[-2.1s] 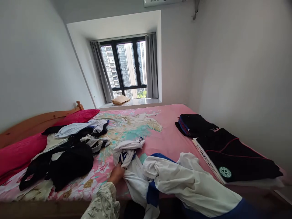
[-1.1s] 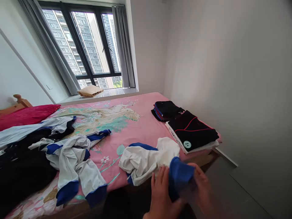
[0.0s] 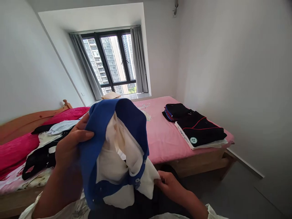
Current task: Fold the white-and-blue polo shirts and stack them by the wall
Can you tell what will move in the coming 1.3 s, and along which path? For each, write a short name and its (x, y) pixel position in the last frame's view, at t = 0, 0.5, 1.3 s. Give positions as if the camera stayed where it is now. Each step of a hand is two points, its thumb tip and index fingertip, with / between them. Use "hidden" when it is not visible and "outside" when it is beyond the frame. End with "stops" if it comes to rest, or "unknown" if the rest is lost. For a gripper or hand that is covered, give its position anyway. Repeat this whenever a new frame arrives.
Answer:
white-and-blue short-sleeved polo shirt: (121, 158) (147, 143) (147, 156)
left hand: (89, 130)/(94, 116) (83, 109)/(83, 103) (162, 192)/(163, 187)

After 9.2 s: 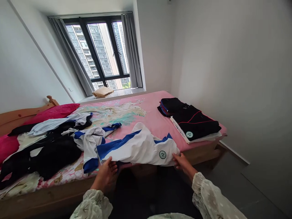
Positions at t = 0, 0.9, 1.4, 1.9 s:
white-and-blue short-sleeved polo shirt: (139, 148) (140, 141) stops
white-and-blue long-sleeved shirt: (91, 141) (81, 144) (75, 145) (75, 145)
right hand: (173, 154)/(176, 154) (156, 163)/(157, 165) (145, 183)/(146, 187) (137, 197)/(135, 191)

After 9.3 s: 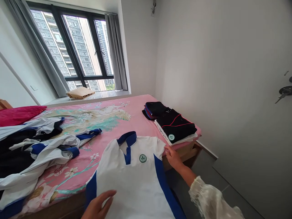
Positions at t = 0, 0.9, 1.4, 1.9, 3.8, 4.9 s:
white-and-blue short-sleeved polo shirt: (135, 179) (132, 163) (132, 165) (132, 165) (138, 168) (124, 177)
left hand: (119, 189)/(123, 186) (139, 148)/(138, 142) (138, 148)/(138, 142) (138, 148)/(138, 142) (131, 180)/(131, 176) unknown
right hand: (167, 152)/(164, 148) (157, 159)/(158, 162) (157, 150)/(154, 152) (162, 146)/(158, 147) (141, 146)/(136, 149) (139, 138)/(138, 138)

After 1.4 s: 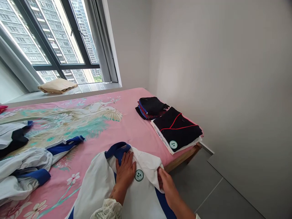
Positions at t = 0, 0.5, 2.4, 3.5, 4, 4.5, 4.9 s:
white-and-blue short-sleeved polo shirt: (125, 192) (126, 193) (134, 199) outside (113, 211) (118, 197) (118, 195)
left hand: (133, 162)/(132, 153) (133, 163)/(132, 153) outside/(125, 213) unknown
right hand: (159, 169)/(153, 168) (165, 161)/(159, 163) (137, 161)/(130, 166) (133, 154)/(132, 152) (132, 158)/(131, 156) (131, 162)/(128, 162) (132, 161)/(128, 162)

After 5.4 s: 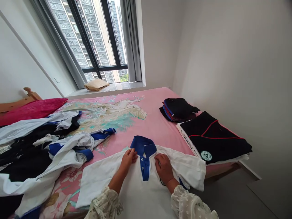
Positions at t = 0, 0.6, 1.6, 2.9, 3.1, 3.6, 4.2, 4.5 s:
white-and-blue short-sleeved polo shirt: (145, 189) (145, 192) (145, 194) stops
left hand: (135, 149)/(137, 153) (143, 171)/(143, 165) (140, 173)/(143, 169) (142, 171)/(143, 168) (143, 171)/(141, 172) (143, 170)/(142, 173) (144, 171)/(142, 170) (144, 170)/(142, 166)
right hand: (157, 160)/(154, 159) (148, 162)/(144, 159) (147, 161)/(145, 159) (147, 169)/(147, 173) (147, 170)/(145, 171) (147, 172)/(146, 173) stops

